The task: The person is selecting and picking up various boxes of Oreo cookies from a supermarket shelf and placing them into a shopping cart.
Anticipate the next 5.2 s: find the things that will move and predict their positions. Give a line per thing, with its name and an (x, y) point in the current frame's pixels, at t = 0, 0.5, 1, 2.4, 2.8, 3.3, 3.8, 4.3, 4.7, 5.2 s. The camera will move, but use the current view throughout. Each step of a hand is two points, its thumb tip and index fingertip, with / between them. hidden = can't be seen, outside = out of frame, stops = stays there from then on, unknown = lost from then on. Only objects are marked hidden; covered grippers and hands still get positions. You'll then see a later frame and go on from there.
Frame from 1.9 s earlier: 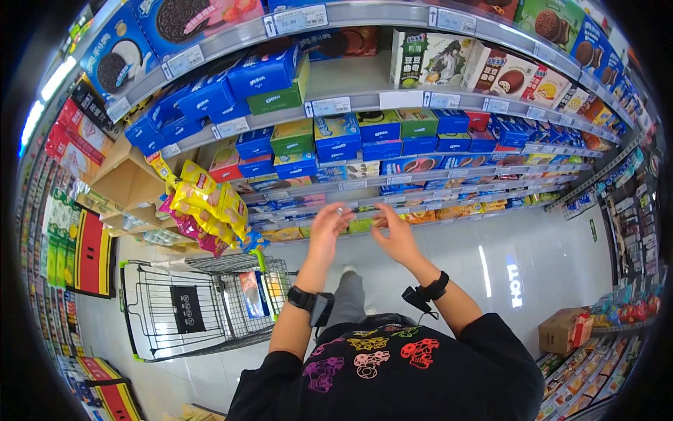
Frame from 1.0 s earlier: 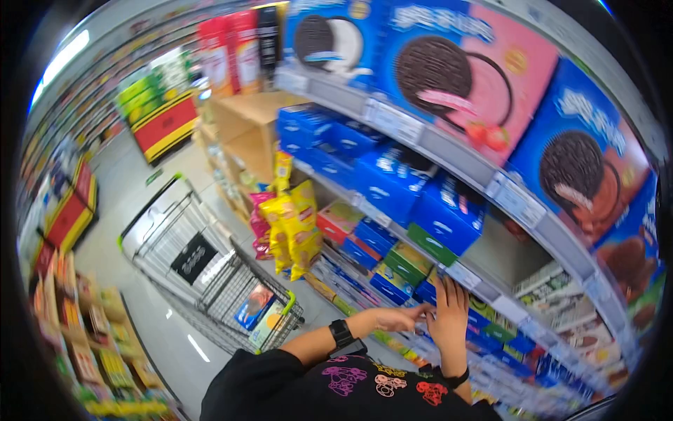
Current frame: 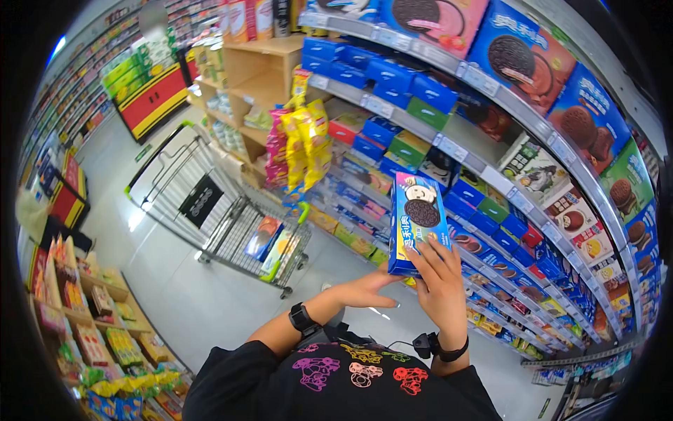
blue Oreo box with cartoon print: (419, 222) (282, 229) (224, 244) (277, 247) stops
left hand: (392, 304)/(410, 272) (263, 252)/(270, 241) (210, 242)/(224, 242) (256, 242)/(261, 249) (265, 250)/(268, 262) (284, 232)/(287, 232) (383, 327)/(384, 329) (472, 273)/(474, 277) (530, 259)/(530, 268) (544, 261)/(544, 268)
right hand: (423, 274)/(413, 251) (284, 277)/(261, 253) (216, 279)/(203, 255) (274, 246)/(292, 252) (262, 255)/(280, 262) (296, 270)/(306, 259) (380, 347)/(391, 341) (467, 303)/(472, 300) (547, 287)/(544, 286) (565, 268)/(555, 268)

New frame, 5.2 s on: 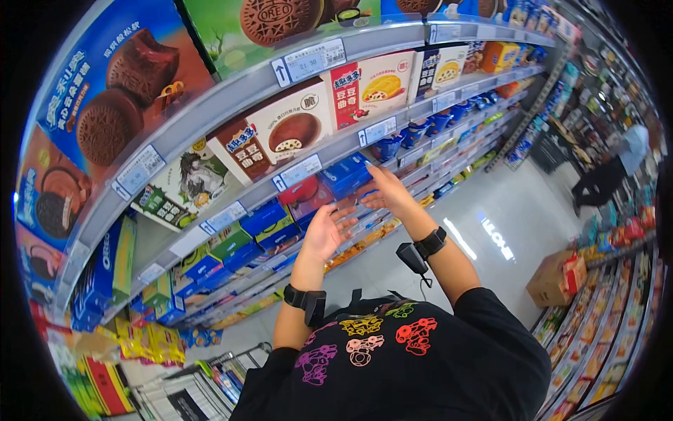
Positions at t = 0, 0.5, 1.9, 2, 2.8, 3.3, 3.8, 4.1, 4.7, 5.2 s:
pink and green Oreo box: (355, 192) (354, 190) (378, 189) (381, 195) (349, 295) outside (215, 417) (208, 398) (227, 388) (231, 376)
left hand: (331, 205)/(347, 201) (347, 205)/(341, 194) (371, 205)/(380, 199) (374, 204)/(380, 197) (350, 336)/(328, 314) outside outside (197, 409)/(192, 407) (213, 400)/(218, 397) (213, 395)/(225, 395)
right hand: (370, 165)/(365, 171) (364, 172)/(363, 165) (412, 190)/(400, 186) (418, 199)/(406, 192) (372, 331)/(356, 308) outside outside/(216, 413) (207, 407)/(205, 398) (213, 402)/(216, 399) (224, 394)/(229, 392)

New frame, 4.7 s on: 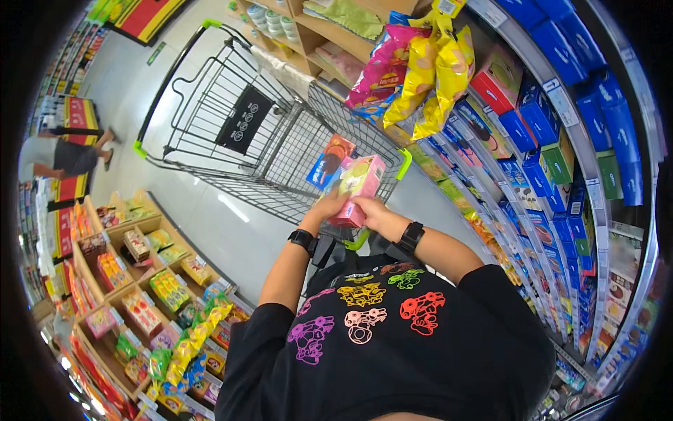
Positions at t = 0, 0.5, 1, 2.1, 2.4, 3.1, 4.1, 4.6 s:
pink and green Oreo box: (356, 189) (373, 186) (364, 187) stops
blue and pink strawberry Oreo box: (579, 281) (579, 281) (579, 281) (579, 281) (579, 281) (578, 281) (579, 298) (568, 313)
left hand: (349, 192)/(344, 188) (356, 188)/(363, 203) (366, 191)/(365, 185) (560, 290)/(557, 288) (564, 294)/(563, 285) (577, 288)/(573, 282) (574, 304)/(571, 298) (560, 323)/(557, 314)
right hand: (351, 197)/(350, 194) (355, 194)/(357, 197) (376, 212)/(370, 205) (575, 300)/(570, 293) (584, 295)/(579, 292) (584, 290)/(585, 286) (584, 294)/(577, 286) (570, 313)/(566, 309)

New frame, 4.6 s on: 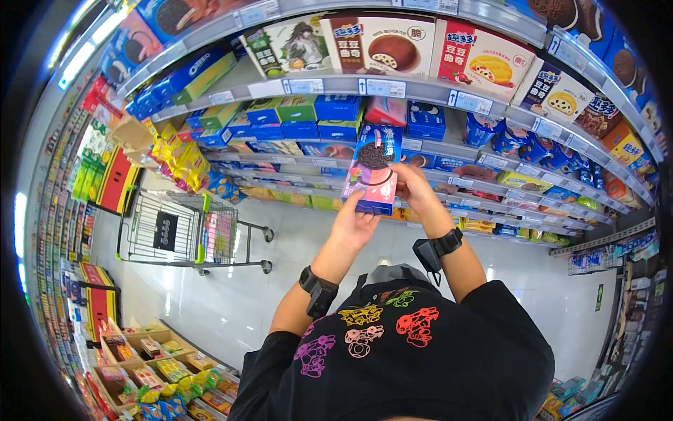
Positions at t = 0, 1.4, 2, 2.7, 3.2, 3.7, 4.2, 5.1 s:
blue and pink strawberry Oreo box: (373, 168) (231, 244) (215, 234) (192, 225) (203, 229) (217, 230) (221, 232) (211, 236)
left hand: (361, 191)/(366, 190) (197, 313)/(152, 282) (170, 240)/(157, 234) (160, 233)/(158, 228) (178, 233)/(182, 236) (195, 234)/(198, 235) (193, 237)/(198, 237) (215, 222)/(212, 211)
right hand: (393, 165)/(387, 170) (235, 276)/(224, 244) (199, 226)/(197, 214) (172, 217)/(172, 222) (184, 221)/(187, 223) (195, 227)/(206, 226) (198, 234)/(206, 237) (224, 228)/(230, 221)

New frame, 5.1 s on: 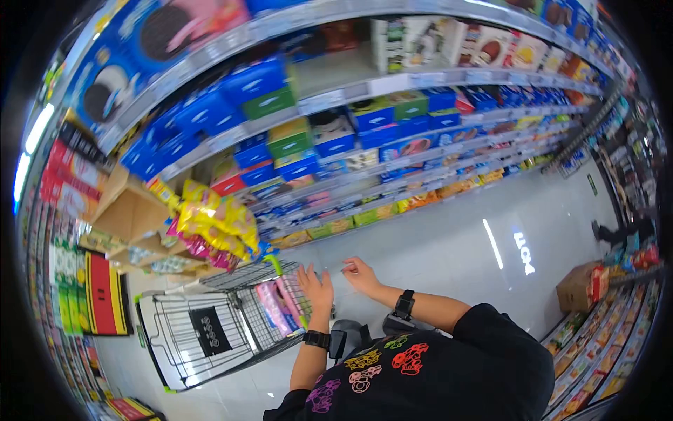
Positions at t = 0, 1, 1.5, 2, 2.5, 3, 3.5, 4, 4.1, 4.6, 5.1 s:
pink and green Oreo box: (464, 102) (464, 102) (462, 104) (465, 101) (478, 99) (492, 114) (495, 155) (460, 310) (446, 328) (365, 348) (279, 320)
left hand: (326, 273)/(312, 264) (465, 155)/(459, 151) (463, 150)/(451, 130) (470, 137)/(459, 122) (471, 109)/(476, 112) (485, 117)/(495, 121) (494, 167)/(498, 170) (470, 318)/(446, 320) (456, 335)/(433, 339) (375, 353)/(364, 351) (286, 330)/(277, 326)
right hand: (344, 273)/(345, 262) (473, 150)/(479, 141) (456, 112)/(466, 91) (461, 101)/(467, 92) (485, 97)/(489, 89) (506, 138)/(516, 118) (520, 162)/(515, 140) (472, 304)/(456, 298) (457, 324)/(443, 317) (364, 343)/(358, 338) (273, 317)/(274, 314)

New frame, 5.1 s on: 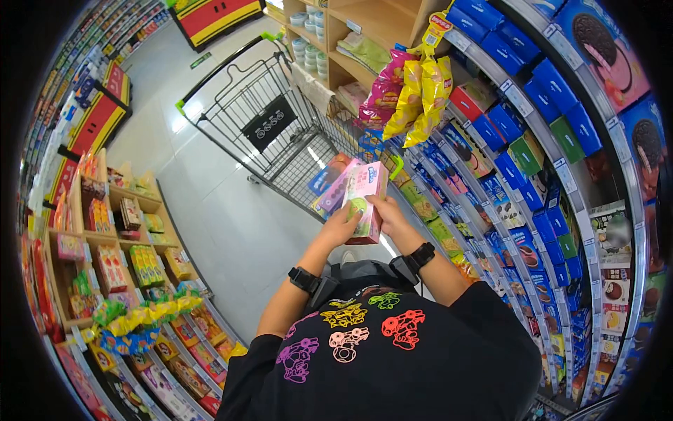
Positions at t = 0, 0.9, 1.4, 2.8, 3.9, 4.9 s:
pink and green Oreo box: (364, 202) (359, 183) (357, 178) hidden hidden hidden
dark blue Oreo box: (577, 301) (577, 301) (577, 301) (577, 301) hidden (572, 320)
left hand: (358, 215)/(350, 201) (353, 177)/(360, 194) (354, 179)/(354, 188) outside (577, 295)/(577, 287) (577, 326)/(582, 309)
right hand: (368, 196)/(366, 194) (347, 188)/(367, 189) (341, 196)/(363, 189) (442, 344)/(444, 342) (577, 305)/(583, 302) (573, 320)/(571, 315)

